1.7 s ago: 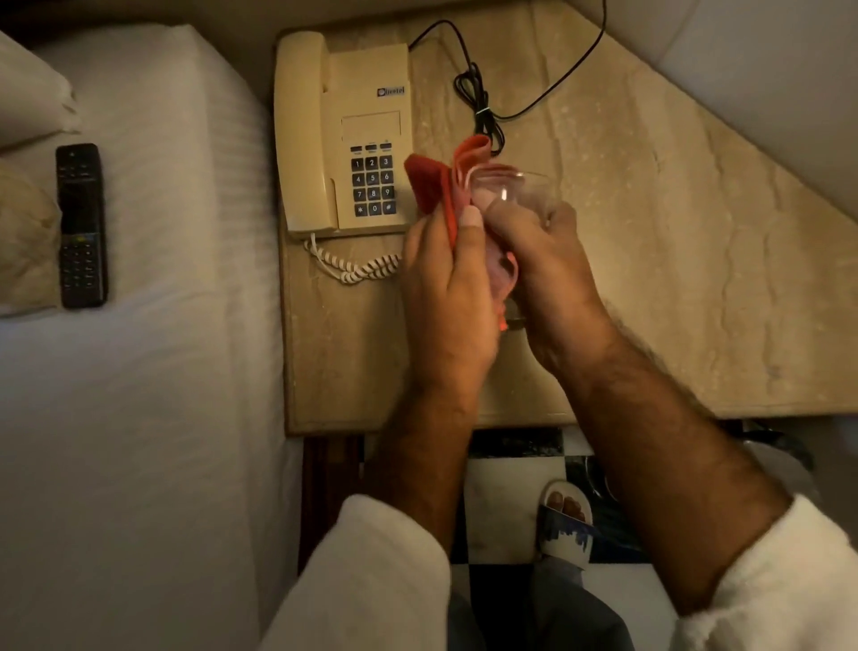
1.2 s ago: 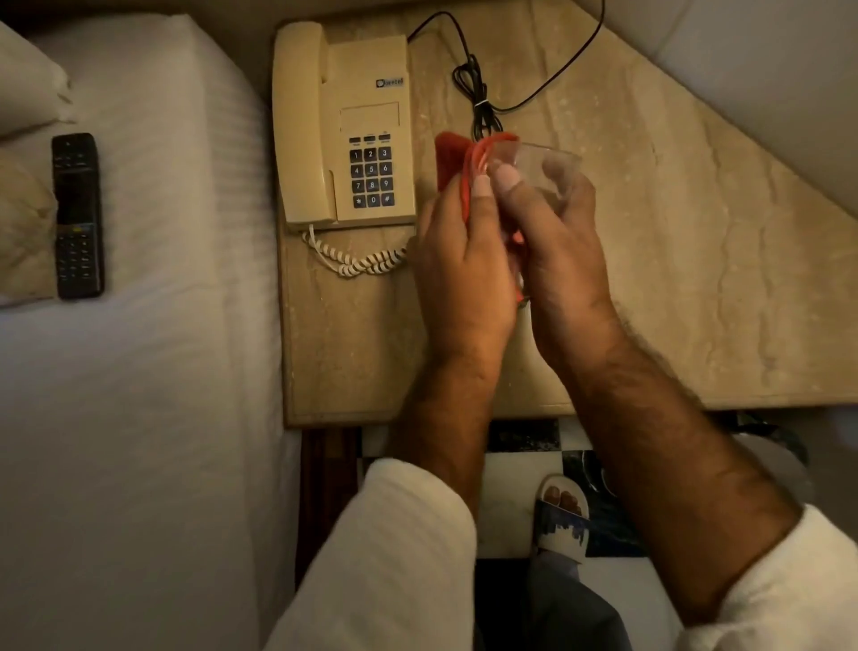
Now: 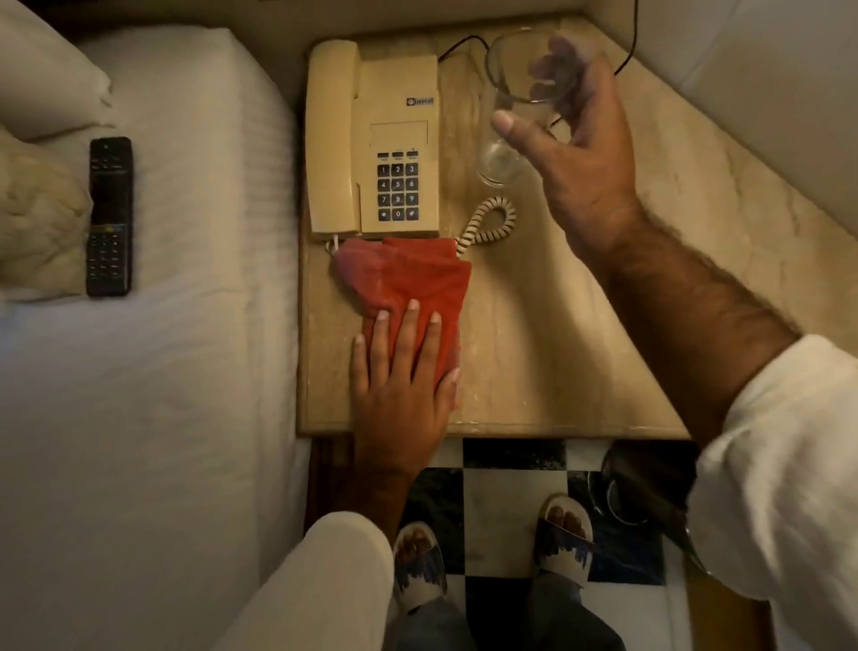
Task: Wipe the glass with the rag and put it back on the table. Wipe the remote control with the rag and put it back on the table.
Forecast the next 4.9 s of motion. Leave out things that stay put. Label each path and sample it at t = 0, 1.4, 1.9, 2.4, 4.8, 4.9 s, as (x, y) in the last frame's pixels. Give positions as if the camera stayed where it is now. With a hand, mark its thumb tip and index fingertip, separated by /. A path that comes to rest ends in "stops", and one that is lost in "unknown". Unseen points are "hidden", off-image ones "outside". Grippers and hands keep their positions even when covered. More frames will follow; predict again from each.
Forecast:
clear drinking glass: (520, 105) (473, 160) stops
red rag: (408, 298) (391, 318) (391, 318) (391, 318) (566, 382) (551, 378)
black remote control: (110, 216) (110, 216) (110, 216) (95, 204) (558, 315) (540, 329)
left hand: (452, 366)/(428, 315) (451, 364)/(426, 311) (227, 279)/(201, 257) (114, 250)/(64, 237) (576, 440)/(552, 378) (558, 422)/(530, 362)
right hand: (500, 125)/(554, 57) (506, 312)/(558, 251) (508, 312)/(559, 250) (510, 312)/(557, 252) (587, 294)/(537, 293) (558, 314)/(520, 315)

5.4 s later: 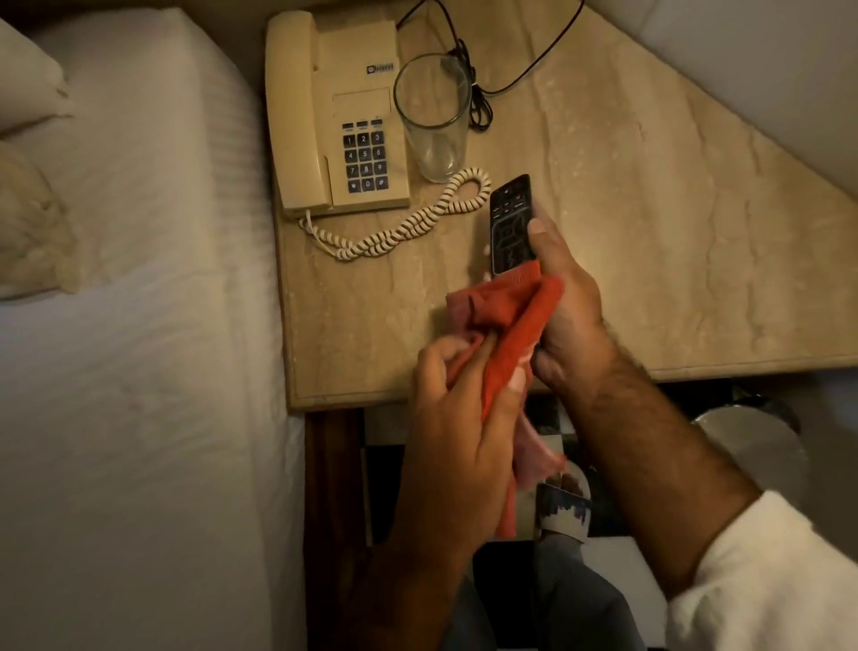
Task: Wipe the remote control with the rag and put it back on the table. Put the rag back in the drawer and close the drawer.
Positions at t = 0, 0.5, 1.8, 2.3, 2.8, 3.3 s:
red rag: (509, 342) (404, 253) (394, 294) stops
black remote control: (512, 259) (493, 271) (486, 275) stops
left hand: (512, 365)/(512, 336) (423, 288)/(383, 238) (491, 393)/(477, 390) (484, 402)/(481, 402) (506, 511)/(500, 504) (386, 332)/(349, 321)
right hand: (530, 223)/(501, 214) (495, 242)/(504, 254) (555, 274)/(589, 219) (553, 276)/(587, 218) (554, 276)/(588, 221) (566, 258)/(585, 219)

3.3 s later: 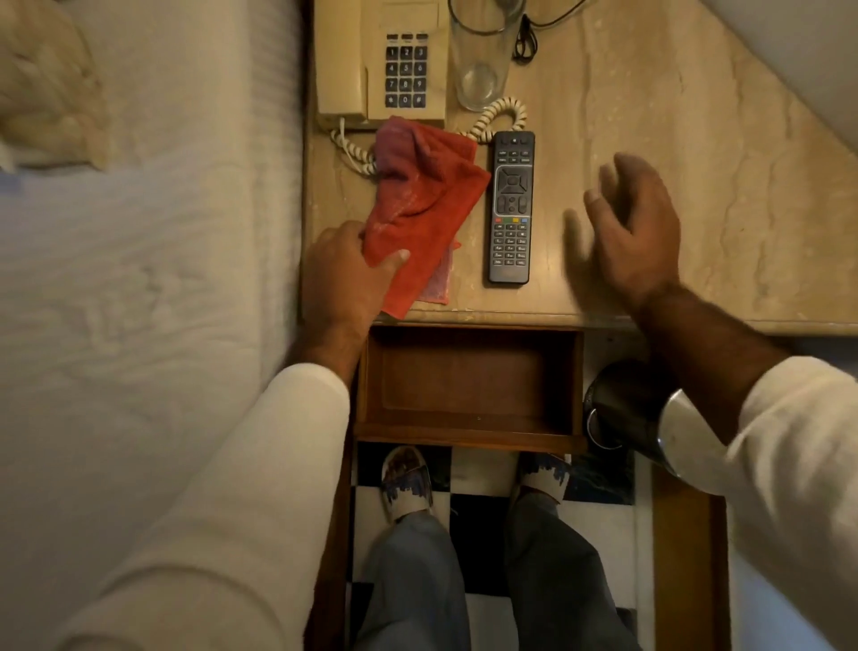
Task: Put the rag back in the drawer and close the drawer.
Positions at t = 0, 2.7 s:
left hand: (406, 251)/(369, 240) (344, 297)/(372, 323)
right hand: (593, 192)/(616, 160) (622, 286)/(592, 306)

